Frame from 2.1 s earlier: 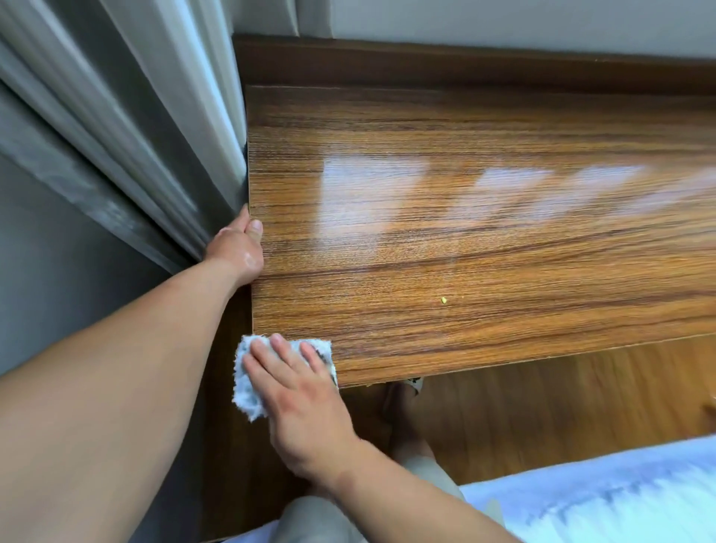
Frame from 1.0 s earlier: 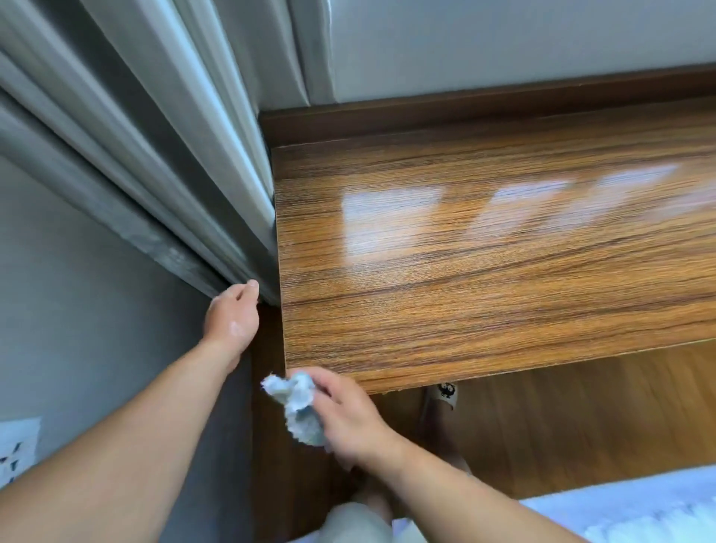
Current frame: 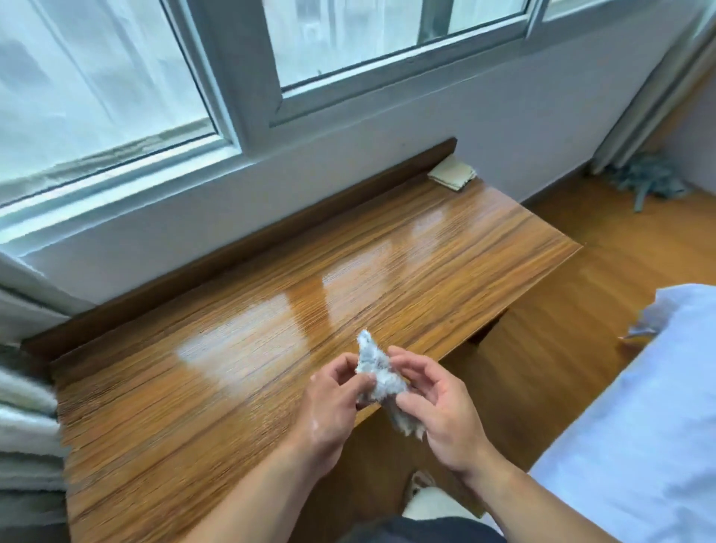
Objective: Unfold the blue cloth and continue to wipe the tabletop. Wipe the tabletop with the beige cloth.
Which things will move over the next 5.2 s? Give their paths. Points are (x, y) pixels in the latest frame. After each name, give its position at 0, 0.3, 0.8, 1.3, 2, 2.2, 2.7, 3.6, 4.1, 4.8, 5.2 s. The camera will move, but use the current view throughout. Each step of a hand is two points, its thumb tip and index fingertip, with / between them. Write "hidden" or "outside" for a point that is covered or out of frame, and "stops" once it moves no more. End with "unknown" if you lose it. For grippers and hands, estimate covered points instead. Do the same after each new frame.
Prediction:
blue striped cloth: (384, 381) (460, 343) (469, 248) (429, 190) (419, 187) stops
beige cloth: (452, 174) (452, 174) (452, 174) (452, 174) (479, 210) (452, 180) (477, 210) (515, 260) (524, 244) (459, 178) (526, 218)
left hand: (379, 373)/(388, 366) (447, 304)/(448, 308) (450, 236)/(454, 244) (417, 182)/(409, 183) (443, 188)/(424, 181) (441, 190)/(423, 181) (437, 210)/(413, 204) (434, 215)/(403, 210) stops
right hand: (404, 385)/(397, 357) (470, 316)/(453, 300) (477, 233)/(475, 229) (447, 175)/(441, 165) (479, 214)/(467, 205) (451, 184)/(441, 173) (483, 218)/(465, 203) (527, 255)/(515, 249) (511, 249)/(515, 230) (449, 187)/(450, 172) (521, 231)/(519, 211)

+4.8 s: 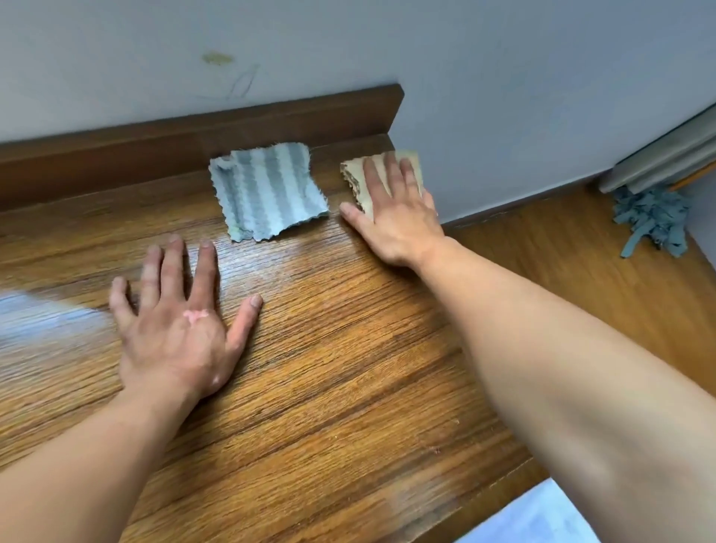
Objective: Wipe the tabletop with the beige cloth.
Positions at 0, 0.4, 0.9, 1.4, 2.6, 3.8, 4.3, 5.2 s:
beige cloth: (383, 185) (466, 344) outside (277, 362) (206, 537) (176, 367) (139, 283) outside
left hand: (252, 290)/(200, 240) (258, 291)/(202, 240) (195, 310)/(171, 237) (134, 312)/(107, 240) (128, 309)/(110, 243) outside outside outside
right hand: (346, 206)/(369, 164) (436, 396)/(458, 327) outside/(191, 535) (166, 452)/(214, 369) outside/(193, 488) (38, 453)/(93, 371) (19, 299)/(96, 243) outside

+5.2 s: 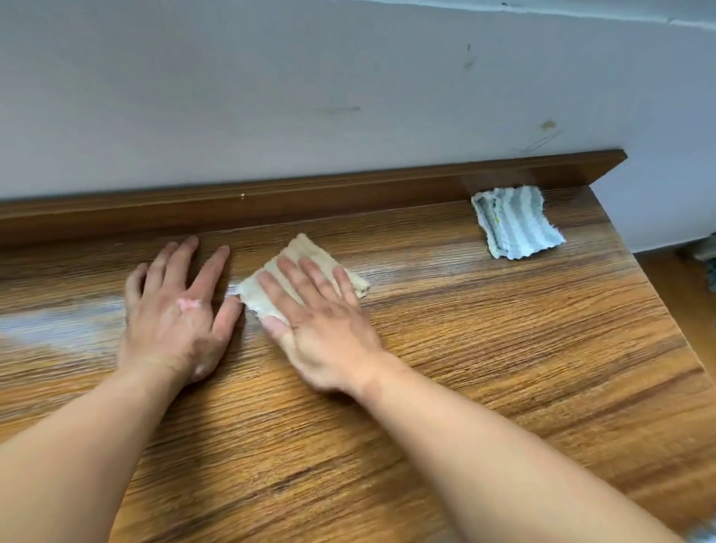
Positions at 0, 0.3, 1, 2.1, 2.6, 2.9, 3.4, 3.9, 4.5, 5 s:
beige cloth: (300, 286) (389, 292) (358, 487) outside (349, 498) outside outside (75, 466) (224, 261) (275, 301)
left hand: (237, 292)/(218, 251) (237, 289)/(221, 253) (238, 285)/(217, 248) (249, 325)/(234, 276) (106, 333)/(88, 278) (85, 326)/(71, 269) (74, 323)/(64, 271) (59, 322)/(58, 273) (31, 313)/(31, 263) outside
right hand: (284, 303)/(289, 257) (349, 298)/(373, 257) (335, 530)/(342, 445) outside (231, 502)/(306, 443) outside/(102, 525) outside outside/(29, 446) (141, 270)/(220, 232) (190, 306)/(255, 265)

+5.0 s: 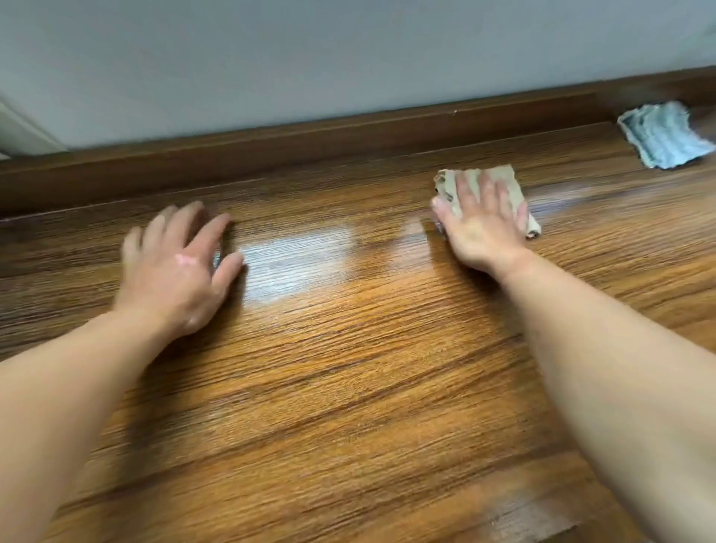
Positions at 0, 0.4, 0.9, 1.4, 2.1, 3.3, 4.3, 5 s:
beige cloth: (484, 199) (322, 387) (321, 460) (358, 425) outside (229, 429) (355, 218) (213, 253)
left hand: (231, 252)/(214, 221) (210, 269)/(186, 226) (207, 269)/(181, 227) (207, 270)/(181, 228) (213, 272)/(189, 227) (171, 285)/(172, 233) (172, 279)/(176, 229) (139, 284)/(164, 240)
right hand: (419, 206)/(450, 179) (307, 416)/(309, 337) outside/(280, 443) (255, 486)/(317, 402) outside (242, 410)/(281, 350) (294, 207)/(340, 187) (175, 279)/(204, 230)

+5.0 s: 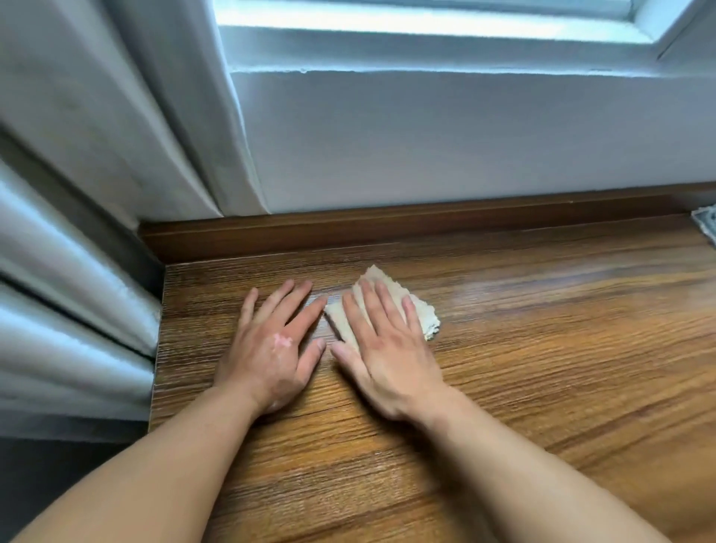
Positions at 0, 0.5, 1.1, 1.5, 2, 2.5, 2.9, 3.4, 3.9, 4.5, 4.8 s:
beige cloth: (380, 311) (253, 341) (268, 425) (202, 293) (418, 280) (244, 288) (253, 501) outside outside outside (499, 513)
left hand: (325, 337)/(325, 294) (213, 407)/(209, 360) (167, 404)/(165, 360) (168, 393)/(157, 359) (179, 391)/(172, 354) (152, 400)/(159, 363) (222, 339)/(218, 306) (223, 356)/(221, 338) (218, 357)/(224, 338) (217, 354)/(225, 339) (222, 367)/(224, 331)
right hand: (355, 334)/(364, 288) (211, 385)/(226, 324) (238, 499)/(227, 427) (160, 347)/(163, 298) (362, 277)/(389, 253) (204, 316)/(210, 271) outside/(201, 501) outside/(269, 505) outside outside (436, 512)/(464, 449)

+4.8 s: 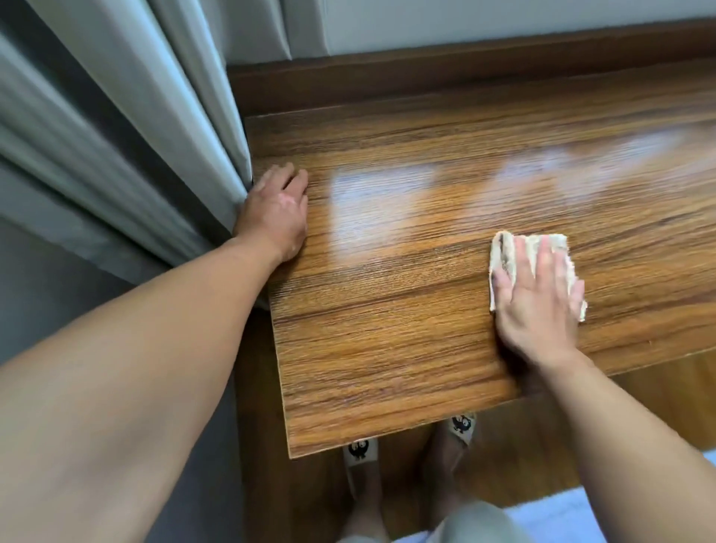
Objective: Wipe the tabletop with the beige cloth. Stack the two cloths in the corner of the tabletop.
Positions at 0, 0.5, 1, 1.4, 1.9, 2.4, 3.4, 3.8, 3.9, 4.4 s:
beige cloth: (535, 274) (523, 349) (369, 422) (576, 383) outside outside outside outside outside outside
left hand: (304, 191)/(299, 168) (320, 209)/(308, 179) (334, 316)/(330, 281) (405, 346)/(399, 327) outside outside outside outside outside outside
right hand: (485, 276)/(506, 242) (498, 367)/(506, 318) (368, 461)/(346, 408) (595, 417)/(552, 370) outside outside outside outside outside outside

